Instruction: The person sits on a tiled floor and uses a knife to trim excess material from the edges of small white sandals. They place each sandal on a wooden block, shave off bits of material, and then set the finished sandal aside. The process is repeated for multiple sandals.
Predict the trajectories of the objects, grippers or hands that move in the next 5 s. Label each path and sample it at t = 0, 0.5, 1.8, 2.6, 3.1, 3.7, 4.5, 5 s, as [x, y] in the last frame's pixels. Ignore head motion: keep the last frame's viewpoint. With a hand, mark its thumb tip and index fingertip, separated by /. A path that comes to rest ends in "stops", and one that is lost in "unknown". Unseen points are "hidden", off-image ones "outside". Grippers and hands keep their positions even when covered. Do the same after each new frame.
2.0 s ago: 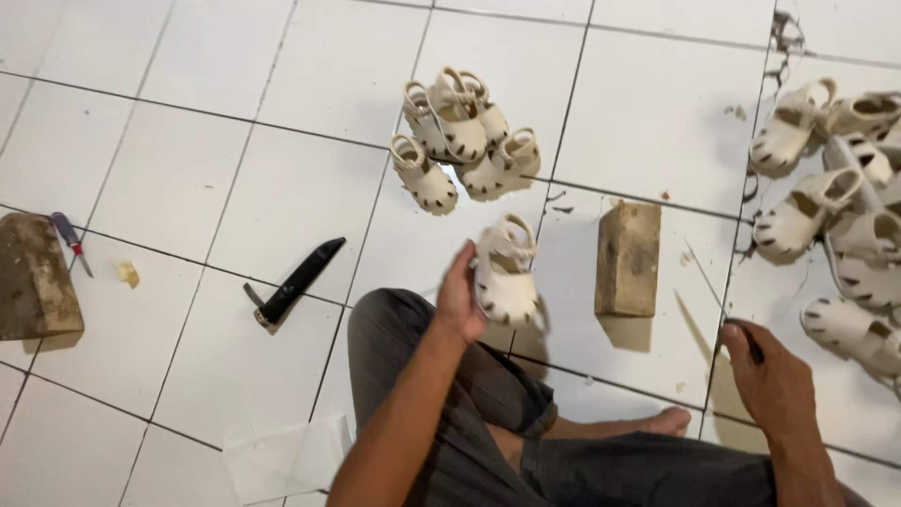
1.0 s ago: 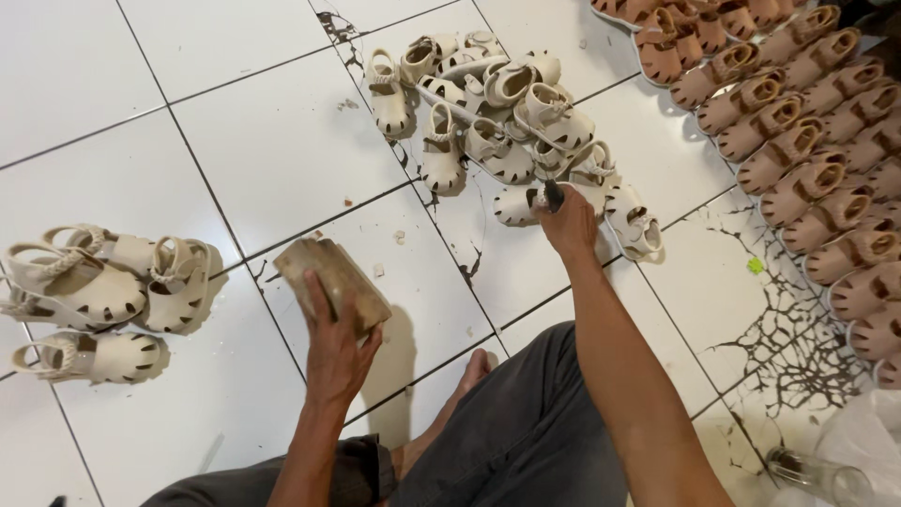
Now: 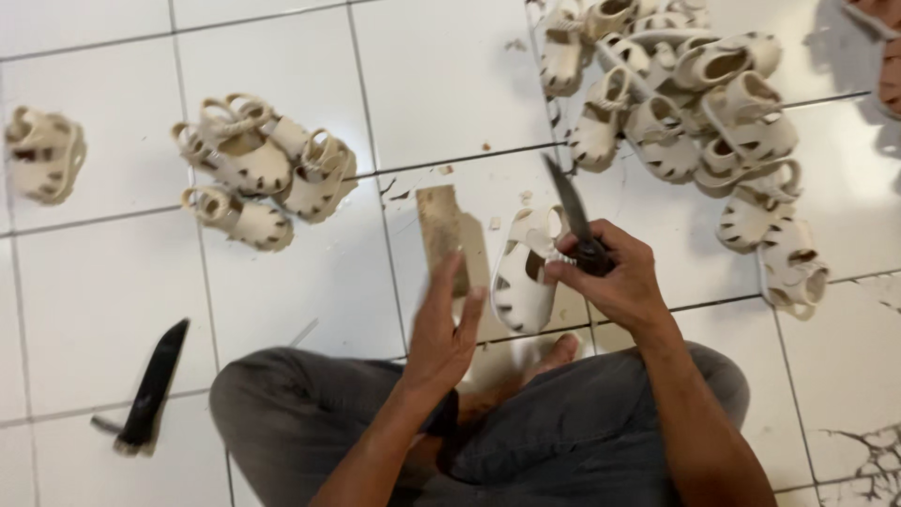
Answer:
white sandal: [528, 270] [485, 285] [489, 269] [490, 273] [424, 285] [414, 271] [446, 306] [441, 300]
black-handled knife: [577, 223] [548, 228] [550, 224] [543, 226] [499, 230] [477, 235] [480, 232] [510, 301]
left hand: [473, 291]/[463, 252] [458, 297]/[465, 263] [487, 294]/[485, 291] [487, 290]/[481, 291] [403, 290]/[407, 295] [426, 287]/[425, 293] [450, 283]/[447, 286] [450, 280]/[413, 250]
right hand: [551, 268]/[565, 250] [515, 286]/[527, 276] [505, 275]/[530, 275] [503, 279]/[525, 273] [469, 273]/[483, 266] [463, 279]/[478, 267] [464, 276]/[481, 267] [522, 316]/[528, 317]

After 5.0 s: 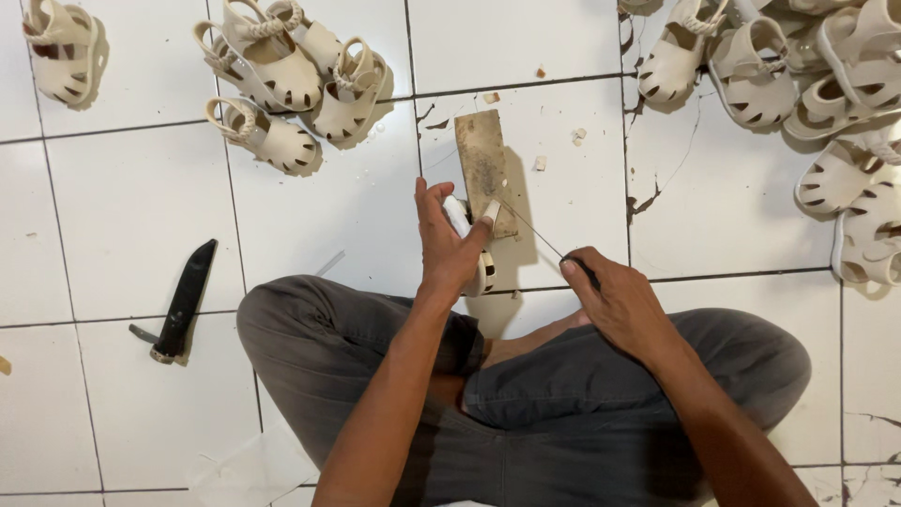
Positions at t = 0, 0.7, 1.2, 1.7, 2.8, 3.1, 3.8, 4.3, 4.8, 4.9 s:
black-handled knife: [552, 249] [541, 253] [552, 257] [546, 249] [551, 246] [539, 240] stops
left hand: [487, 222]/[450, 186] [487, 228]/[458, 186] [490, 233]/[464, 189] [491, 239]/[468, 189] [492, 235]/[468, 186] stops
right hand: [564, 267]/[569, 268] [556, 273]/[567, 264] [570, 285]/[586, 263] [567, 276]/[582, 251] [576, 274]/[588, 250] [567, 265]/[579, 243] [563, 266]/[575, 238] stops

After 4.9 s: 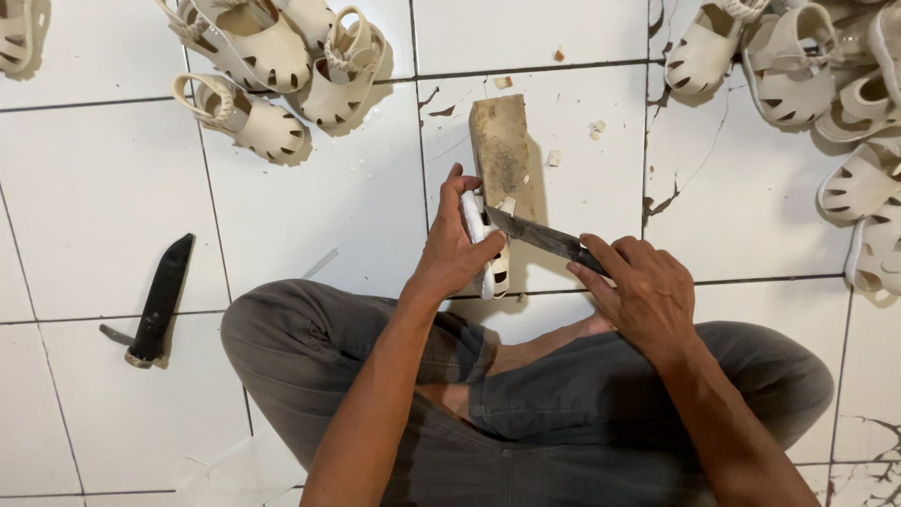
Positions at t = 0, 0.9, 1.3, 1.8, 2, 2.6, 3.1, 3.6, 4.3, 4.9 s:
black-handled knife: [552, 241] [542, 235] [551, 238] [562, 234] [553, 243] [548, 235] [527, 222] [546, 239] [536, 228] [544, 219]
right hand: [574, 270]/[588, 241] [565, 262]/[578, 232] [572, 267]/[584, 238] [581, 265]/[591, 233] [581, 277]/[593, 245] [567, 264]/[582, 233] [554, 254]/[567, 223] [568, 266]/[578, 239] [560, 256]/[574, 229] [561, 238]/[571, 227]

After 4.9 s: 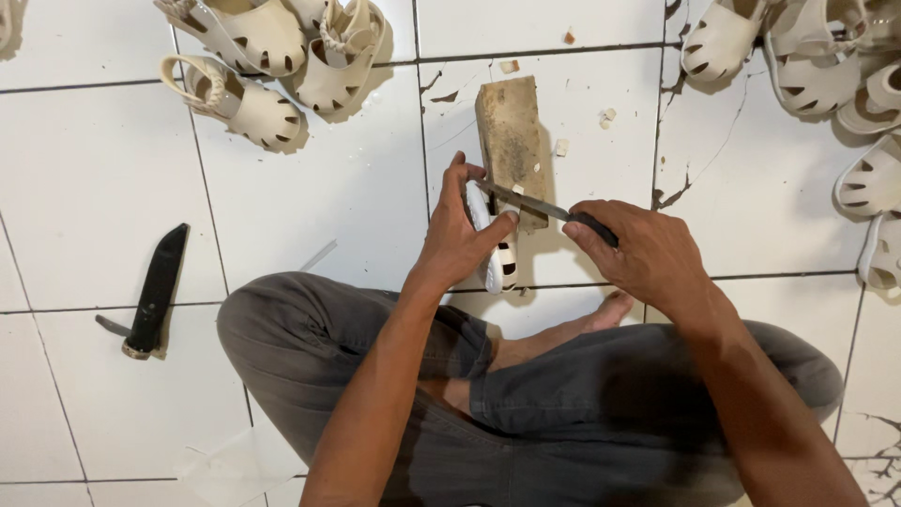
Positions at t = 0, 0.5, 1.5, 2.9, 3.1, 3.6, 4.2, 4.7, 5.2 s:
white sandal: [493, 237] [494, 235] [493, 263] [209, 60] stops
white sandal: [881, 252] [881, 252] [881, 252] [881, 252] [886, 249] [899, 240] [576, 235] [523, 245] [489, 248]
wooden block: [511, 148] [511, 148] [511, 148] [511, 148] [520, 137] [496, 184] stops
black-handled knife: [550, 211] [589, 224] [543, 223] [816, 162] outside outside [788, 164] [700, 171] [669, 178]
left hand: [513, 219]/[479, 169] [510, 218]/[455, 164] [453, 223]/[483, 227] [528, 186]/[452, 121] [579, 186]/[500, 99] [529, 229]/[466, 156] [568, 297]/[542, 190] [480, 232]/[562, 252] [466, 237]/[514, 260]
right hand: [568, 231]/[579, 220] [614, 246]/[622, 233] [527, 274]/[535, 251] [778, 191]/[814, 198] outside outside [689, 221]/[699, 232] [612, 237]/[630, 240] [585, 256]/[616, 249]

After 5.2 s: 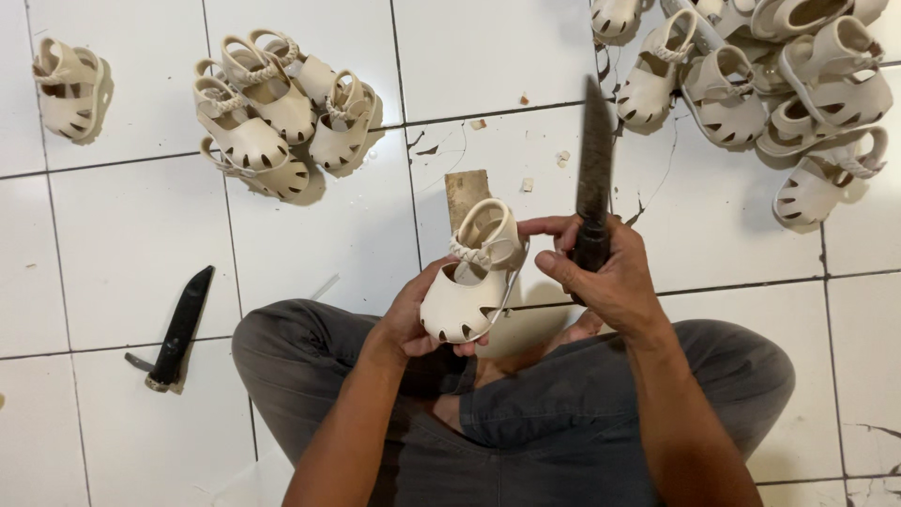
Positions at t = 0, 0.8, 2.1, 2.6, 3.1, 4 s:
white sandal: [472, 275] [494, 250] [493, 255] [341, 231] [430, 266] [472, 281]
wooden block: [469, 211] [469, 211] [469, 211] [470, 229] [471, 181] [473, 184]
black-handled knife: [593, 190] [552, 196] [533, 245] [501, 250] [517, 153] [557, 216]
left hand: [445, 258]/[489, 278] [500, 282]/[488, 274] [496, 283]/[490, 287] [359, 254]/[354, 251] [410, 257]/[413, 255] [464, 256]/[469, 264]
right hand: [537, 259]/[562, 252] [510, 265]/[537, 258] [505, 266]/[532, 253] [465, 287]/[505, 243] [492, 169]/[518, 160] [512, 262]/[543, 254]

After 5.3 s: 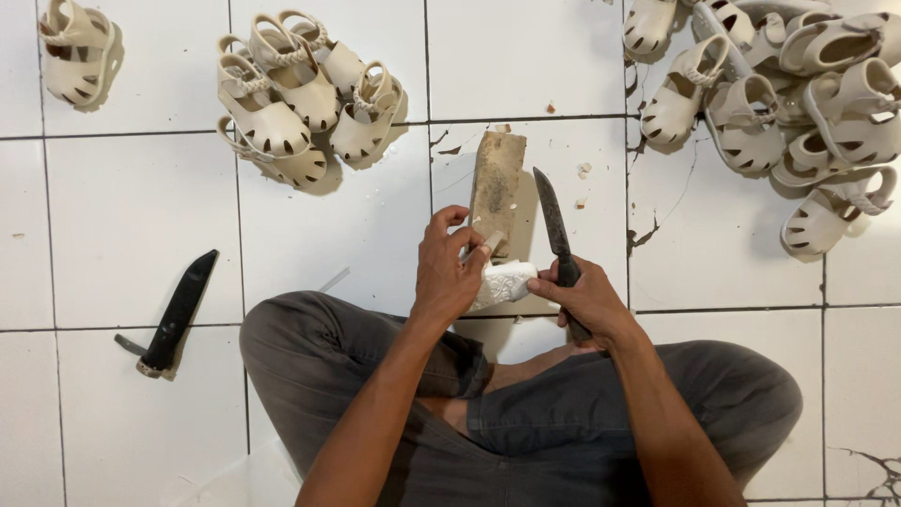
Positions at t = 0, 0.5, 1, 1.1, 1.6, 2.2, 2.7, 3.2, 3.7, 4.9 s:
white sandal: [498, 279] [396, 224] [478, 304] [501, 289] [523, 286] [517, 268] [508, 268] stops
black-handled knife: [559, 246] [552, 221] [586, 221] [585, 233] [582, 234] [572, 235] [568, 229] [552, 264] [547, 273] [560, 267]
left hand: [487, 250]/[481, 249] [421, 231]/[419, 233] [475, 282]/[479, 283] [497, 263]/[500, 268] [512, 253]/[505, 256] [501, 242]/[495, 241] [502, 247]/[474, 234] [502, 246]/[480, 235] [502, 250]/[481, 237] [499, 248]/[483, 224]
right hand: [529, 283]/[546, 283] [519, 254]/[533, 257] [542, 258]/[567, 273] [547, 272]/[573, 279] [551, 282]/[564, 264] [534, 272]/[546, 260] [539, 274]/[554, 259] [576, 282]/[581, 289] [570, 290]/[578, 294] [584, 286]/[602, 275]

